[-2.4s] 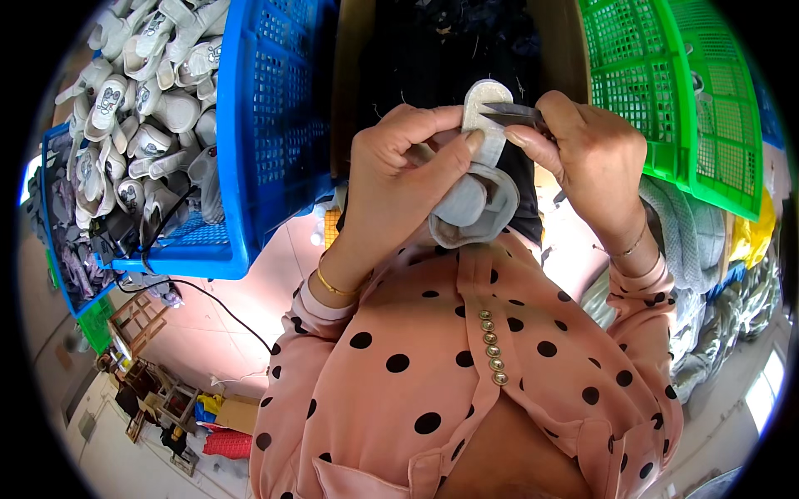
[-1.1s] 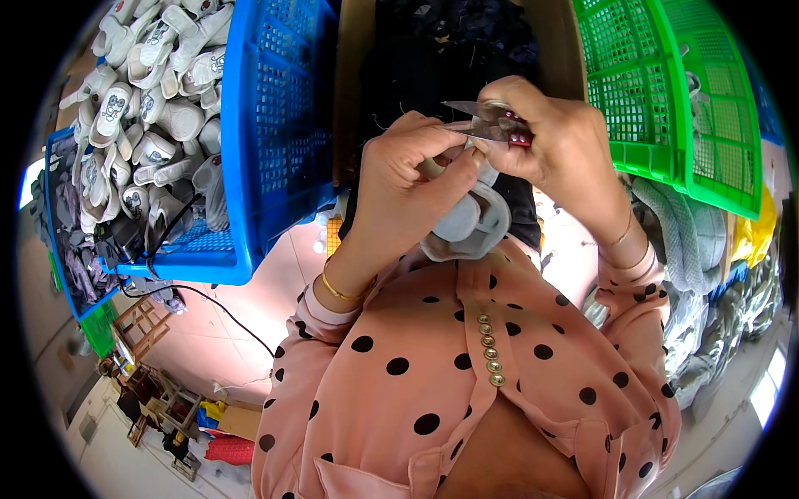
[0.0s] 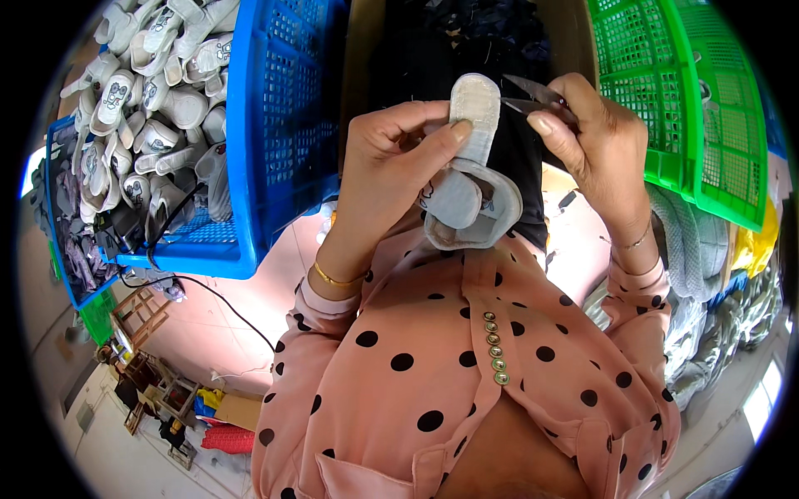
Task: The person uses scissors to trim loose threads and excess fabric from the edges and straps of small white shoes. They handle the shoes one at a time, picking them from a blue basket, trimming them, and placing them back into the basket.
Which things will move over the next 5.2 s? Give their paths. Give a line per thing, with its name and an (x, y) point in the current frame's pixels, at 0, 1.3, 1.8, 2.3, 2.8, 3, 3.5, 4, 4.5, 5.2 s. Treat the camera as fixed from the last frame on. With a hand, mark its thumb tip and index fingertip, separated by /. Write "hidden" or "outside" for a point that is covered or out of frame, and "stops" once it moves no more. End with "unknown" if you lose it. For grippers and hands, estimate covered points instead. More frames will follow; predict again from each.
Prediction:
small white shoe with strap and tractor print: (469, 187) (481, 203) (479, 190) (487, 200) (490, 186) (497, 186) (495, 194) (501, 180) (502, 180) (515, 170)
small metal scissors with red handle: (544, 101) (514, 117) (536, 112) (527, 113) (546, 128) (541, 126) (536, 126) (543, 129) (599, 46) (553, 57)
left hand: (462, 130)/(470, 112) (489, 156)/(500, 127) (475, 132)/(483, 111) (485, 147)/(495, 121) (478, 127)/(483, 102) (484, 128)/(491, 106) (482, 127)/(489, 107) (485, 125)/(489, 106) (482, 123)/(489, 101) (503, 110)/(496, 126)
right hand: (517, 126)/(556, 105) (490, 148)/(512, 103) (507, 138)/(559, 120) (507, 131)/(564, 132) (532, 151)/(571, 128) (524, 145)/(575, 135) (522, 142)/(575, 139) (496, 145)/(534, 104) (589, 51)/(595, 50) (522, 71)/(535, 112)

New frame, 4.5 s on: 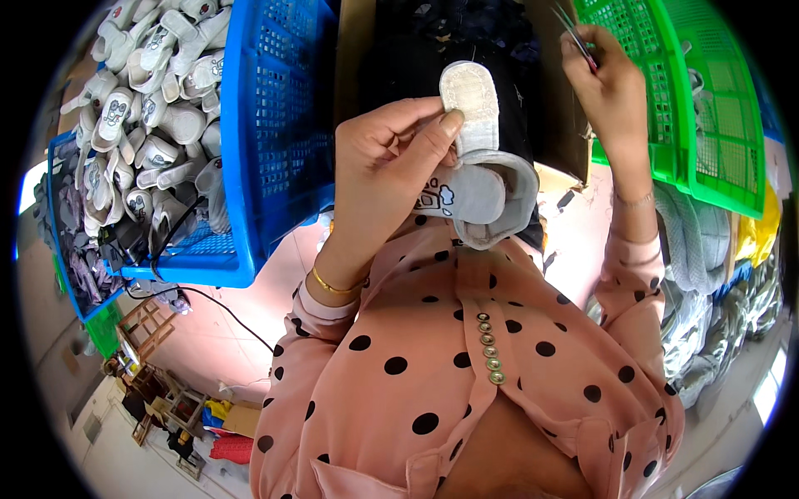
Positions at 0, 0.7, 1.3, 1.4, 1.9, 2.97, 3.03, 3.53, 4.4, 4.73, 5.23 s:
small white shoe with strap and tractor print: (482, 181) (495, 170) (489, 175) (490, 173) (484, 183) (486, 176) (486, 176) (492, 170) (477, 173) (481, 178) (490, 151)
small metal scissors with red handle: (578, 40) (524, 54) (522, 97) (522, 96) (514, 111) (509, 128) (509, 127) (523, 93) (502, 121) (501, 122) (573, 98)
left hand: (458, 126)/(466, 104) (479, 111)/(475, 128) (471, 102)/(474, 115) (482, 113)/(483, 113) (467, 113)/(467, 133) (464, 90)/(458, 130) (464, 89)/(458, 130) (456, 92)/(453, 131) (442, 91)/(449, 128) (450, 93)/(451, 132) (432, 89)/(447, 119)
right hand: (567, 46)/(574, 45) (494, 72)/(511, 111) (492, 121)/(499, 122) (492, 118)/(502, 119) (490, 127)/(502, 112) (499, 150)/(545, 133) (499, 148)/(546, 133) (507, 131)/(530, 122) (491, 148)/(538, 126) (490, 142)/(542, 127) (555, 124)/(566, 99)

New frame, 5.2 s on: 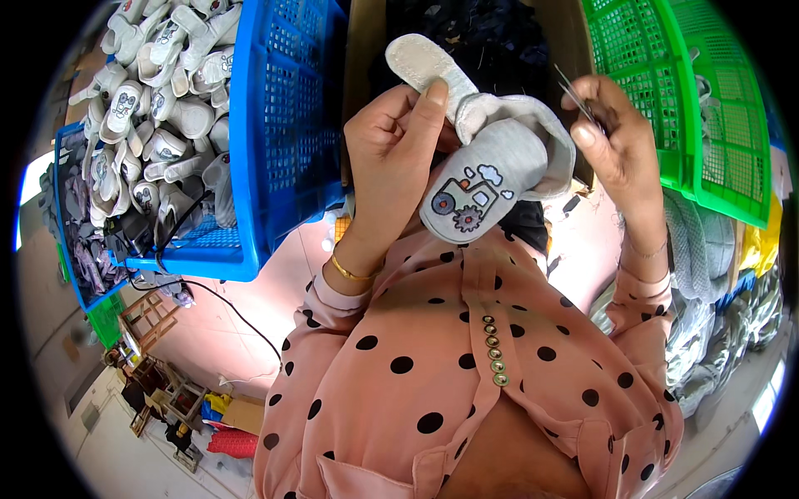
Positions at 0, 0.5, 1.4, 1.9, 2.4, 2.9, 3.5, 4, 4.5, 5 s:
small white shoe with strap and tractor print: (497, 152) (488, 151) (493, 182) (472, 231) (463, 256) stops
small metal scissors with red handle: (579, 102) (547, 151) (525, 127) (496, 186) (498, 205) (488, 215) (484, 210) (496, 202) (548, 123) (486, 214)
left hand: (441, 90)/(455, 120) (443, 137)/(451, 135) (487, 145)/(488, 122) (450, 197)/(449, 190) (450, 220)/(457, 218) (435, 217)/(444, 214) stops
right hand: (561, 128)/(573, 103) (522, 158)/(532, 140) (514, 142)/(516, 110) (476, 195)/(480, 186) (478, 217)/(484, 207) (478, 234)/(510, 218) (475, 229)/(508, 217) (474, 218)/(481, 200) (519, 138)/(527, 136) (475, 231)/(509, 213)

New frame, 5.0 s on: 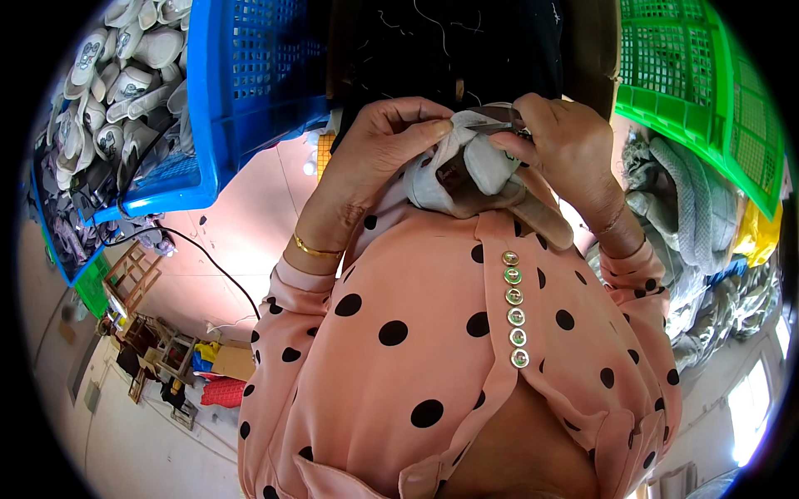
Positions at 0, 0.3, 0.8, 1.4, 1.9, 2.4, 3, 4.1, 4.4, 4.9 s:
small white shoe with strap and tractor print: (472, 167) (471, 166) (471, 165) (472, 167) (478, 160) (483, 118) (478, 90) (472, 93) (471, 96) (495, 43)
small metal scissors with red handle: (504, 122) (501, 121) (498, 124) (492, 121) (515, 42) (533, 67) (502, 109) (506, 97) (500, 110) (559, 62)
left hand: (448, 124)/(459, 119) (448, 126)/(459, 119) (449, 125)/(458, 118) (444, 126)/(456, 120) (447, 124)/(456, 117) (449, 107)/(455, 93) (479, 123)/(481, 96) (456, 89)/(453, 97) (438, 77)/(441, 85) (486, 105)/(454, 5)
right hand: (491, 142)/(533, 124) (487, 137)/(529, 122) (490, 142)/(527, 129) (483, 138)/(514, 126) (505, 70)/(519, 57) (510, 83)/(505, 87) (483, 129)/(481, 130) (502, 110)/(536, 104) (474, 120)/(481, 122) (520, 78)/(511, 76)

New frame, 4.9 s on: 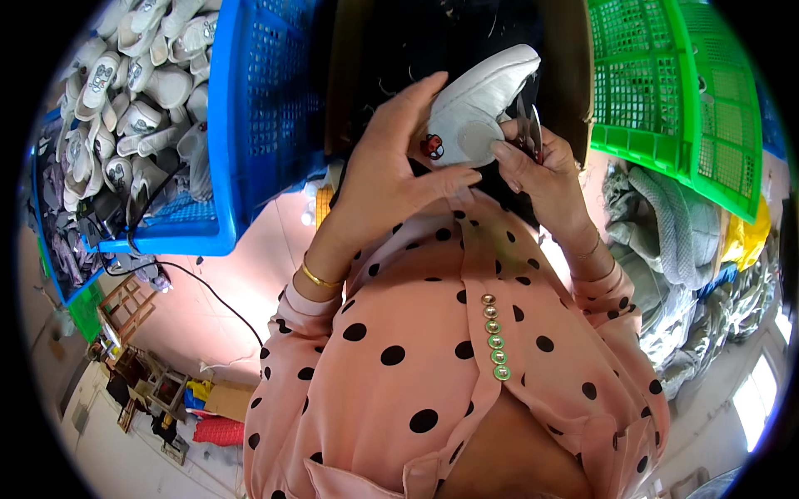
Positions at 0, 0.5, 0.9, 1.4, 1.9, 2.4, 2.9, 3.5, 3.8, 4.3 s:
small white shoe with strap and tractor print: (474, 115) (464, 33) (492, 52) (507, 49) (468, 134) (482, 139) (476, 173) (472, 182) stops
small metal scissors with red handle: (529, 127) (539, 86) (571, 60) (572, 41) (549, 85) (531, 119) (521, 138) (514, 133) (536, 135) (513, 137)
left hand: (467, 171)/(441, 81) (404, 30)/outside (441, 27)/outside (454, 12)/outside (478, 177)/(478, 142) (484, 191)/(475, 170) (478, 143)/(489, 130) (481, 151)/(476, 143) stops
right hand: (496, 146)/(489, 143) (493, 89)/(507, 61) (521, 43)/(538, 40) (541, 30)/(554, 43) (499, 149)/(505, 153) (514, 138)/(533, 116) (514, 148)/(516, 144) (505, 147)/(504, 143) (528, 145)/(555, 140) (518, 144)/(543, 133)

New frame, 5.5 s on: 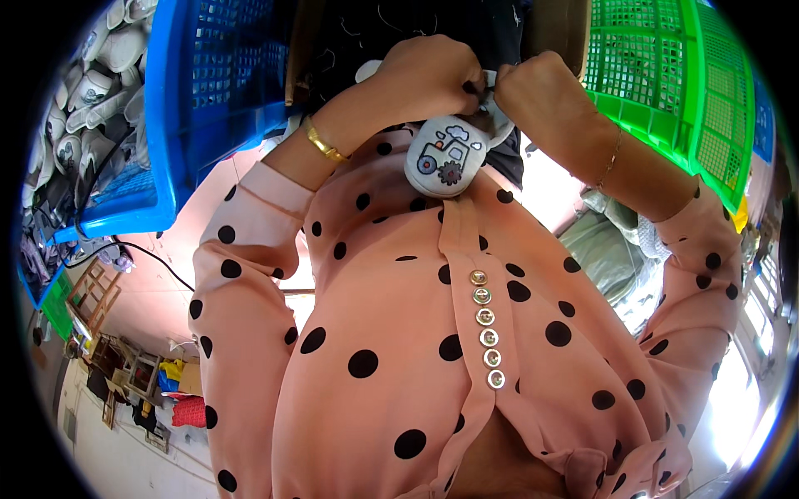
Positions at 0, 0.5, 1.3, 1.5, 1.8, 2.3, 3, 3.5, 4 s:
small white shoe with strap and tractor print: (454, 132) (461, 126) (473, 94) (474, 91) (470, 92) (467, 73) (473, 74) (439, 71) (425, 40)
small metal scissors with red handle: (492, 87) (532, 99) (518, 111) (516, 111) (503, 119) (529, 90) (534, 86) (503, 75) (536, 60)
left hand: (464, 98)/(472, 87) (436, 96)/(441, 57) (454, 130)/(475, 103) (455, 127)/(474, 108) (449, 127)/(461, 117) (454, 132)/(474, 120) (453, 151)/(475, 140) (433, 148)/(451, 131) (418, 85)/(427, 70)
right hand: (530, 100)/(526, 97) (497, 117)/(533, 105) (501, 116)/(508, 104) (497, 116)/(502, 106) (494, 122)/(497, 109) (508, 92)/(509, 83) (513, 86)/(517, 80) (487, 82)/(493, 68) (494, 60)/(512, 32)

